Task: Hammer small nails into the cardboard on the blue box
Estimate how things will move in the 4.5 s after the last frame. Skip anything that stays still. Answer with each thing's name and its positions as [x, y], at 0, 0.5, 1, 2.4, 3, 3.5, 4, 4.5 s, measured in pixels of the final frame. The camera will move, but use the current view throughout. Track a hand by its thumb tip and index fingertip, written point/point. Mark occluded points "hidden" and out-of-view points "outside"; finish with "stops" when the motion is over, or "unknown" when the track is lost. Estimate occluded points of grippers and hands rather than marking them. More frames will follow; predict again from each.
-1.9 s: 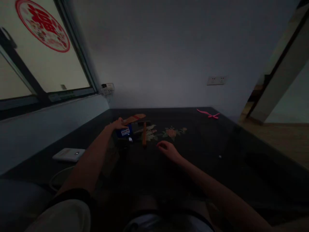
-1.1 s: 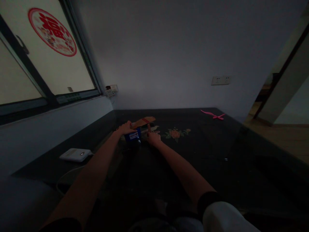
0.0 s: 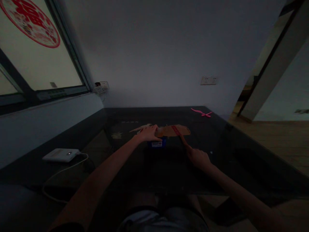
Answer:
wooden-handled hammer: [185, 143] [194, 147] [195, 151] stops
brown cardboard with red stripes: [168, 131] [171, 132] [176, 136] [172, 137] stops
blue box: [158, 142] [159, 143] [163, 148] stops
left hand: [161, 142]/[157, 131] [163, 142]/[160, 132] [167, 147]/[164, 136] [116, 146]/[117, 141] [130, 154]/[135, 147] [146, 172]/[155, 165] [166, 178]/[176, 172] [172, 176]/[180, 166]
right hand: [187, 151]/[185, 145] [195, 156]/[194, 151] [196, 159]/[195, 153] stops

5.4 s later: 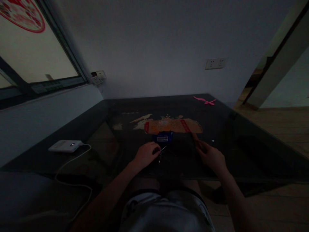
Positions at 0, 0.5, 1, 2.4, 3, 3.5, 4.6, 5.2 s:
wooden-handled hammer: [197, 140] [197, 141] [196, 139] [222, 115] [198, 121] hidden [172, 123] [173, 122]
small metal nail: [163, 149] [157, 142] [148, 127] [154, 120] [154, 121] stops
left hand: [159, 152]/[160, 151] [155, 146]/[155, 148] [148, 129]/[149, 127] [153, 120]/[154, 120] [154, 121]/[155, 120] stops
right hand: [197, 147]/[198, 142] [197, 147]/[197, 142] [194, 148]/[197, 140] [214, 124]/[214, 120] [199, 134]/[197, 130] unknown

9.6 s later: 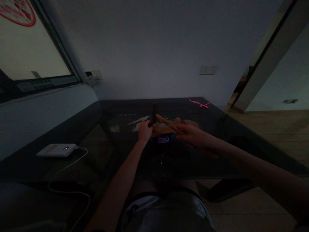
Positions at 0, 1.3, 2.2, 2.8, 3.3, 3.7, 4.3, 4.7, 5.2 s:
wooden-handled hammer: [176, 129] [175, 128] [217, 154] [220, 160] [218, 159] [216, 159] [212, 158] [211, 157] [206, 149]
small metal nail: hidden hidden hidden hidden [176, 150] [165, 135] [157, 121] [158, 122] [158, 124]
left hand: [154, 124]/[154, 124] [154, 124]/[154, 124] [162, 128]/[165, 126] [172, 150]/[172, 151] [173, 148]/[174, 148] [164, 135]/[165, 130] [157, 120]/[156, 118] [158, 121]/[157, 120] [158, 123]/[158, 121]
right hand: [177, 137]/[172, 131] [179, 138]/[172, 132] [222, 169]/[211, 154] [224, 179]/[214, 164] [222, 178]/[213, 163] [219, 177]/[211, 161] [216, 176]/[208, 161] [214, 175]/[206, 161] [205, 162]/[199, 148]

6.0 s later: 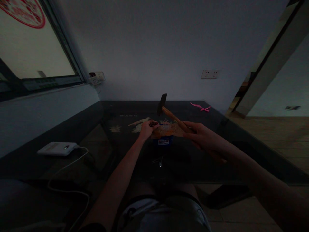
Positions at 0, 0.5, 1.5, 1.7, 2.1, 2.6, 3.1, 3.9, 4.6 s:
wooden-handled hammer: [183, 126] [182, 128] [181, 132] [183, 129] [183, 130] [183, 130] [185, 136] [186, 138] [176, 129]
right hand: [181, 136]/[176, 129] [181, 137]/[174, 131] [182, 141]/[175, 134] [182, 139]/[175, 132] [182, 140]/[175, 132] [183, 140]/[177, 134] [184, 145]/[178, 137] [185, 147]/[180, 140] [175, 138]/[169, 132]

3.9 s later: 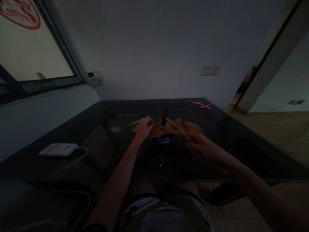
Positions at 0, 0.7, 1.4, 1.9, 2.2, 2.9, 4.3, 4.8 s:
wooden-handled hammer: [185, 136] [175, 127] [177, 129] [177, 129] [177, 130] [181, 130] stops
right hand: [185, 145]/[180, 138] [175, 137]/[168, 130] [177, 139]/[169, 131] [177, 139]/[169, 131] [177, 140]/[170, 132] [180, 140]/[173, 133] [180, 141]/[174, 135] [180, 142]/[175, 136]

